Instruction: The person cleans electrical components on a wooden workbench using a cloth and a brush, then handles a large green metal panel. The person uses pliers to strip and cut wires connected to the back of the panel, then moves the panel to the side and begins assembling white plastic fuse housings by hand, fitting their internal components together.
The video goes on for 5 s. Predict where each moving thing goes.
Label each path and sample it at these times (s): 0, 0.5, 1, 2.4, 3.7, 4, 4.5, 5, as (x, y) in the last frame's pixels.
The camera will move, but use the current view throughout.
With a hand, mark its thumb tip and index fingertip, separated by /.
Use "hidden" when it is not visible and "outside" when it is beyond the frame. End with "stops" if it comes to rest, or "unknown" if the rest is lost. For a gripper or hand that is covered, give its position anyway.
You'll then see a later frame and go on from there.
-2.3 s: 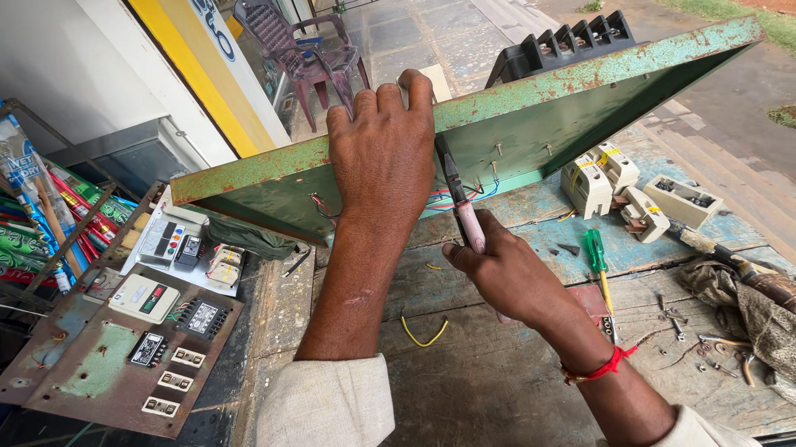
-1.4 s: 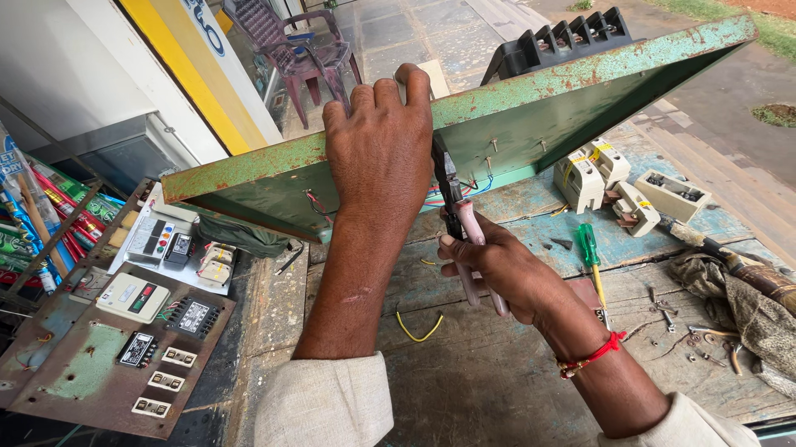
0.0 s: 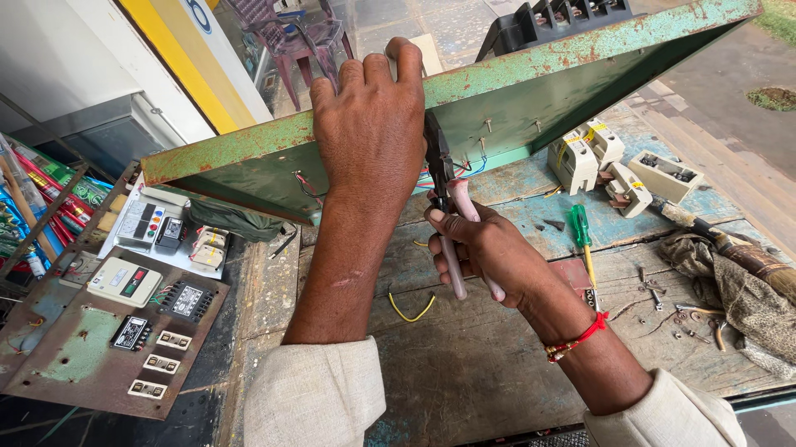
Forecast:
right hand: (436, 216)/(433, 224) (456, 217)/(411, 214) (443, 226)/(433, 211) (440, 223)/(436, 217) (457, 225)/(425, 203) (446, 232)/(441, 217) (452, 237)/(447, 225) (452, 238)/(429, 212)

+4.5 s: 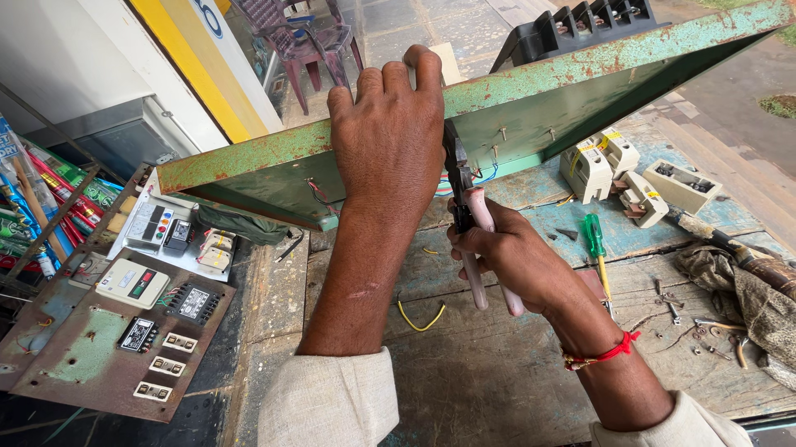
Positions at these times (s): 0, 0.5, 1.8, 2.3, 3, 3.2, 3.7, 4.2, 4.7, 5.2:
green metal panel with electrical components: (475, 125) (472, 127) (457, 152) (470, 166) (479, 205) (474, 215) (470, 219) (480, 229) (477, 239) (468, 248)
pink-handled pliers: (470, 209) (469, 210) (646, 254) (628, 273) stops
left hand: (412, 107)/(410, 50) (411, 111)/(408, 53) (421, 132)/(428, 74) (488, 188)/(442, 88) (433, 225)/(475, 133) (437, 230)/(484, 170) (441, 232)/(483, 189) (449, 239)/(489, 205) (445, 259)/(486, 217) (433, 290)/(477, 234)
right hand: (466, 243)/(460, 231) (466, 244)/(442, 217) (638, 269)/(667, 265) (717, 211)/(711, 205) (774, 135)/(715, 139) (728, 158)/(685, 159) (618, 270)/(602, 261) (603, 300)/(599, 284) (618, 322)/(616, 306) (653, 327)/(645, 309)

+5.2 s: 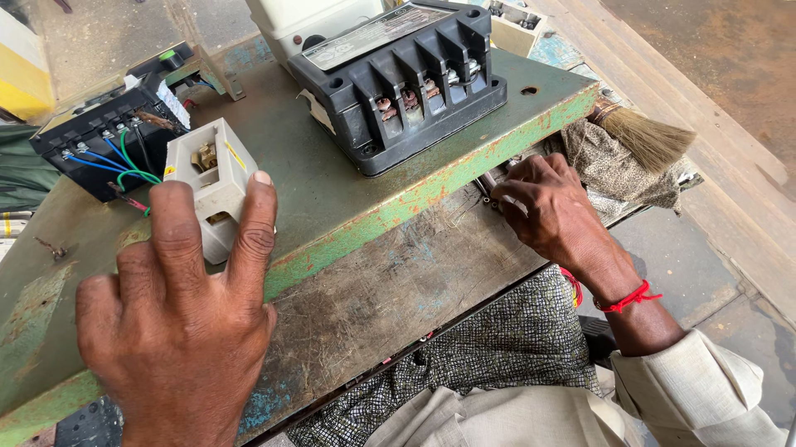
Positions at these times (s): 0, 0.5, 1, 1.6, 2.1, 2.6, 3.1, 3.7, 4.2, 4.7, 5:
green metal panel with electrical components: (292, 180) (291, 176) (281, 190) (275, 195) (270, 192) (270, 177) stops
white fuse base with brass contacts: (412, 32) (412, 32) (412, 32) (412, 32) (412, 32) (412, 32) (405, 49) (436, 115) (419, 112) (387, 84) (487, 111)
white fuse carrier with yellow label: (421, 15) (421, 15) (421, 15) (421, 15) (421, 15) (421, 15) (437, 29) (455, 126) (447, 135) (440, 121) (524, 144)
left hand: (227, 269)/(253, 184) (224, 272)/(261, 208) (262, 296)/(282, 246) (310, 296)/(289, 245) (279, 281)/(276, 255) (349, 213)/(335, 177) (377, 88)/(357, 59) (451, 65)/(444, 86) (416, 48)/(423, 82) (366, 22)/(397, 54) (476, 44)/(491, 85)
right hand: (500, 211)/(491, 195) (550, 182)/(530, 176) (543, 182)/(513, 215) (492, 238)/(482, 258) (483, 185)/(500, 214) (392, 8)/(420, 4) (421, 68)/(459, 50) (442, 166)/(464, 119) (435, 168)/(460, 136) (566, 70)/(543, 69) (532, 182)/(543, 145)

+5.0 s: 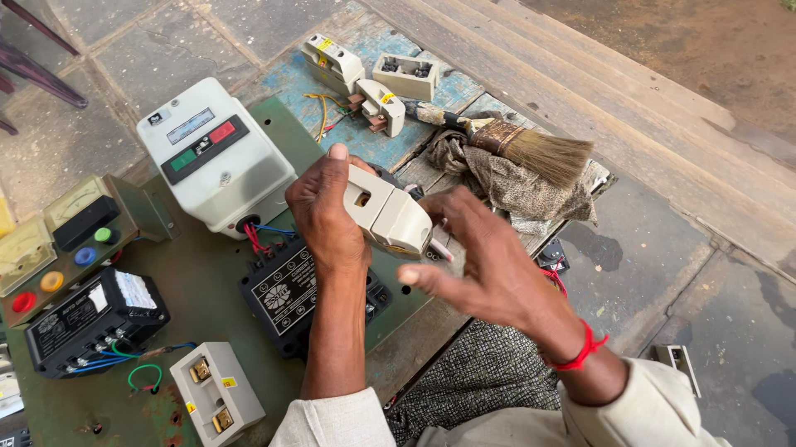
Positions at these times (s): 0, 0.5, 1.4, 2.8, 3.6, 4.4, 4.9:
white fuse base with brass contacts: (364, 199) (419, 218) (409, 217) (358, 211) (359, 213) (360, 206) (372, 211)
white fuse carrier with yellow label: (403, 225) (440, 241) (426, 219) (386, 120) (340, 135) (342, 119) (373, 137)
white fuse carrier with yellow label: (379, 107) (379, 107) (379, 107) (379, 107) (379, 107) (355, 90) (379, 109)
left hand: (330, 149)/(361, 175) (411, 169)/(419, 196) (420, 142)/(413, 181) (344, 142)/(355, 175) (349, 151)/(349, 182) (343, 143)/(345, 150) (343, 109)/(364, 115)
right hand: (413, 264)/(424, 219) (433, 273)/(441, 211) (422, 246)/(450, 215) (385, 118)/(409, 99) (332, 136)/(369, 98) (344, 114)/(361, 108) (382, 122)/(368, 116)

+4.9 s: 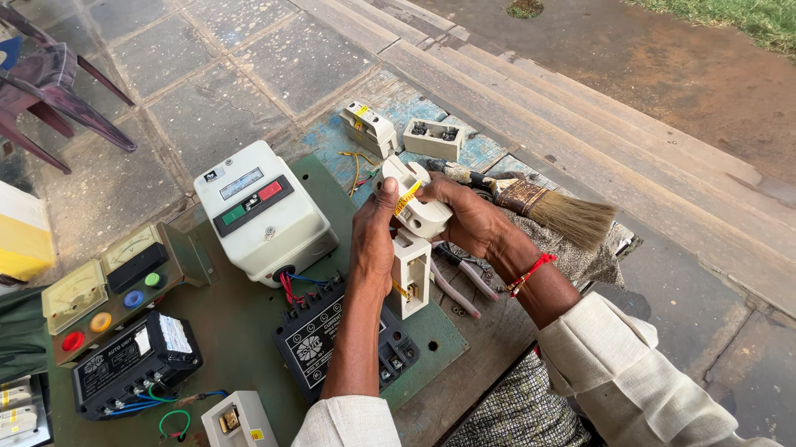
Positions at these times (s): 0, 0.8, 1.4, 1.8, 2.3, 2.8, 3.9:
white fuse base with brass contacts: (410, 273) (709, 315) (668, 356) (646, 366) stops
white fuse carrier with yellow label: (413, 202) (684, 260) (650, 348) (610, 366) (585, 354) (581, 351) (590, 375)
white fuse carrier with yellow label: (419, 176) (684, 218) (640, 364) (631, 370) (607, 357) (605, 355) (602, 367)
left hand: (388, 181)/(404, 180) (754, 226)/(717, 224) (694, 299)/(679, 307) (655, 312)/(656, 327) (643, 316)/(645, 327) stops
right hand: (423, 190)/(407, 180) (762, 250)/(711, 199) (693, 336)/(661, 330) (639, 347)/(649, 359) (602, 341)/(635, 342) (602, 342)/(636, 339) (611, 369)/(631, 345)

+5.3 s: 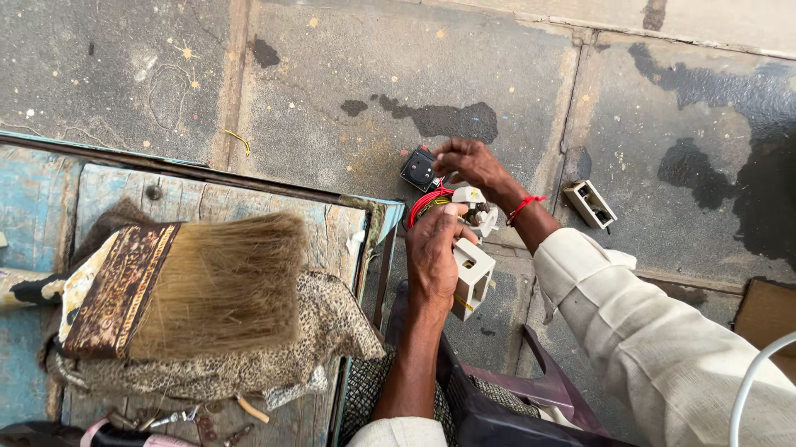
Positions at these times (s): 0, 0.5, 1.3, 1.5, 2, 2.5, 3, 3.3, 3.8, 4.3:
white fuse base with brass contacts: (470, 278) outside outside outside (402, 393) (457, 292) (452, 301) outside outside outside
white fuse base with dark contacts: hidden hidden outside outside (366, 146) (464, 217) (452, 229) stops
left hand: (450, 207)/(469, 210) outside outside outside (356, 314)/(393, 303) (428, 233)/(452, 237) (427, 238)/(450, 237) (369, 415)/(419, 397) outside outside
right hand: (440, 157)/(436, 156) (52, 415)/(76, 394) outside outside (374, 190)/(386, 165) (465, 234)/(485, 213) (453, 188)/(462, 174) (253, 161)/(261, 139) outside outside

